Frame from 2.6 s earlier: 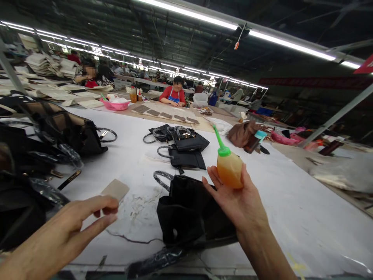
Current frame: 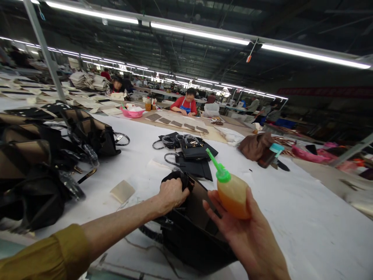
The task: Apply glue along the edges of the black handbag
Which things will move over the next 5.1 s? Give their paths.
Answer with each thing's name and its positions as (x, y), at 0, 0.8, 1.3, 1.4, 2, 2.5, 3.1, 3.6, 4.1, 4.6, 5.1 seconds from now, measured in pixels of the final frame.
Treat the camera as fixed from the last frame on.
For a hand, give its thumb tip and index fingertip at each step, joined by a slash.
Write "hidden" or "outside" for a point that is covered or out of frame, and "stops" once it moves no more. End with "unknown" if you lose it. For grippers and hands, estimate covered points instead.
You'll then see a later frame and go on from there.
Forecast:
glue squeeze bottle with green nozzle: (233, 193) (276, 219) (330, 263) (323, 262) (257, 236) (243, 220) (239, 224) (233, 220) (232, 222) (231, 225) (229, 239)
black handbag with tan lining: (194, 226) (205, 234) (191, 239) (174, 237) (137, 254) (135, 254) (134, 254) (133, 255) (132, 256) (134, 255) (133, 260)
left hand: (187, 187)/(181, 188) (198, 183)/(199, 183) (207, 184)/(201, 189) (197, 190)/(191, 195) (169, 209)/(168, 212) (167, 209)/(167, 213) (168, 211)/(168, 213) (167, 211)/(166, 213) (167, 211)/(167, 214) (168, 209)/(167, 210) (168, 208)/(166, 208)
right hand: (246, 188)/(229, 182) (292, 212)/(264, 201) (360, 256)/(306, 229) (339, 257)/(305, 232) (253, 243)/(258, 211) (242, 225)/(248, 203) (241, 225)/(246, 207) (236, 220)/(240, 203) (234, 228)/(239, 207) (233, 229)/(236, 210) (230, 247)/(234, 223)

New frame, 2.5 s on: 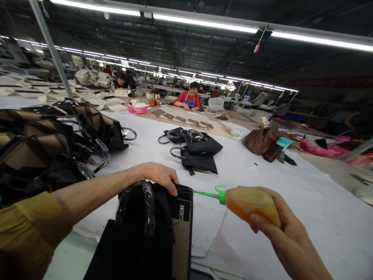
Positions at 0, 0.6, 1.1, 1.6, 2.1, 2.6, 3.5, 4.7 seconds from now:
glue squeeze bottle with green nozzle: (249, 205) (245, 208) (240, 205) (238, 208) (237, 210) (235, 222) (228, 257) (225, 208)
black handbag with tan lining: (149, 233) (148, 234) (146, 234) (146, 235) (149, 233) (148, 237) (150, 239) (174, 194)
left hand: (176, 196)/(176, 199) (177, 198)/(177, 200) (176, 198)/(175, 200) (176, 198)/(176, 200) (177, 196)/(176, 197) (177, 195)/(175, 196) (178, 194)/(174, 195) (183, 183)/(185, 178)
right hand: (249, 208)/(254, 190) (247, 209)/(252, 194) (242, 204)/(246, 190) (240, 212)/(245, 195) (239, 213)/(242, 198) (236, 228)/(240, 209) (229, 266)/(229, 240) (229, 213)/(232, 202)

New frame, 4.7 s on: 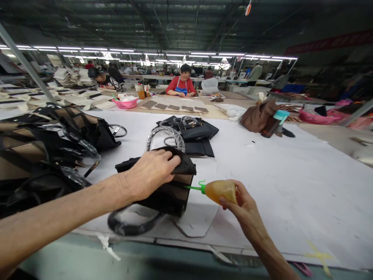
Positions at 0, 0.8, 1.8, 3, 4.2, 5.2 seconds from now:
glue squeeze bottle with green nozzle: (219, 191) (216, 188) (217, 200) (216, 212) (218, 242) (226, 252)
black handbag with tan lining: (162, 185) (161, 201) (159, 212) (158, 215) (160, 217) (161, 217)
left hand: (171, 173)/(173, 167) (173, 185)/(175, 180) (170, 197)/(175, 188) (169, 202)/(175, 191) stops
right hand: (222, 195)/(226, 183) (216, 191)/(222, 181) (217, 201)/(220, 194) (218, 212)/(219, 205) (220, 244)/(219, 232) (227, 247)/(224, 243)

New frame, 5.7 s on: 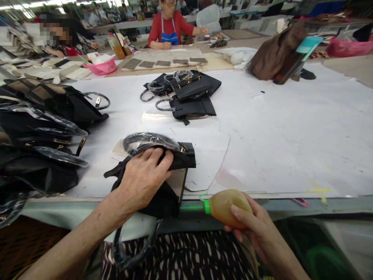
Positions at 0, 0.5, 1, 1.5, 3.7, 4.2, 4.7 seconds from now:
glue squeeze bottle with green nozzle: (228, 208) (228, 212) (226, 201) (218, 181) (350, 176) (237, 80) (222, 68)
black handbag with tan lining: (156, 183) (156, 182) (154, 180) (154, 179) (182, 133) (181, 136) (178, 141)
left hand: (168, 164)/(171, 153) (168, 163)/(171, 152) (166, 163)/(169, 153) (166, 163)/(170, 151) (196, 174)/(192, 179) unknown
right hand: (230, 205)/(224, 200) (228, 217)/(232, 198) (227, 206)/(233, 190) (217, 186)/(225, 173) (371, 180)/(327, 159) (248, 75)/(223, 79) (243, 52)/(219, 65)

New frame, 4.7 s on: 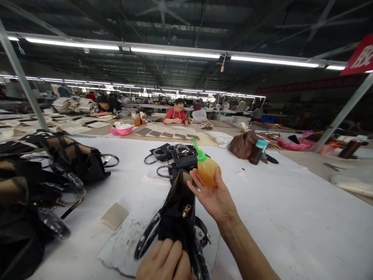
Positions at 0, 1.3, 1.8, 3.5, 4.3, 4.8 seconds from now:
glue squeeze bottle with green nozzle: (208, 170) (217, 183) (218, 184) (218, 188) stops
left hand: (185, 260)/(186, 252) (158, 223)/(170, 207) (151, 198)/(157, 184) (182, 213)/(181, 214) (163, 205)/(170, 192) (180, 203)/(172, 189)
right hand: (217, 167)/(206, 167) (224, 178)/(213, 175) (226, 177)/(217, 173) (226, 182)/(219, 177) (226, 182)/(217, 177) (225, 183)/(215, 179)

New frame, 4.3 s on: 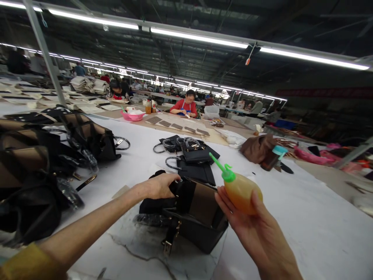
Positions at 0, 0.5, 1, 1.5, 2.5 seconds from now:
glue squeeze bottle with green nozzle: (241, 192) (240, 193) (237, 196) (248, 199) (268, 242)
black handbag with tan lining: (186, 214) (190, 215) (190, 217) (193, 212) (134, 256)
left hand: (174, 197)/(182, 185) (191, 198)/(182, 182) (192, 192)/(181, 189) (186, 190)/(192, 188) (169, 200)/(174, 203)
right hand: (253, 187)/(238, 179) (251, 188)/(236, 180) (249, 191)/(235, 183) (263, 192)/(245, 183) (274, 248)/(260, 225)

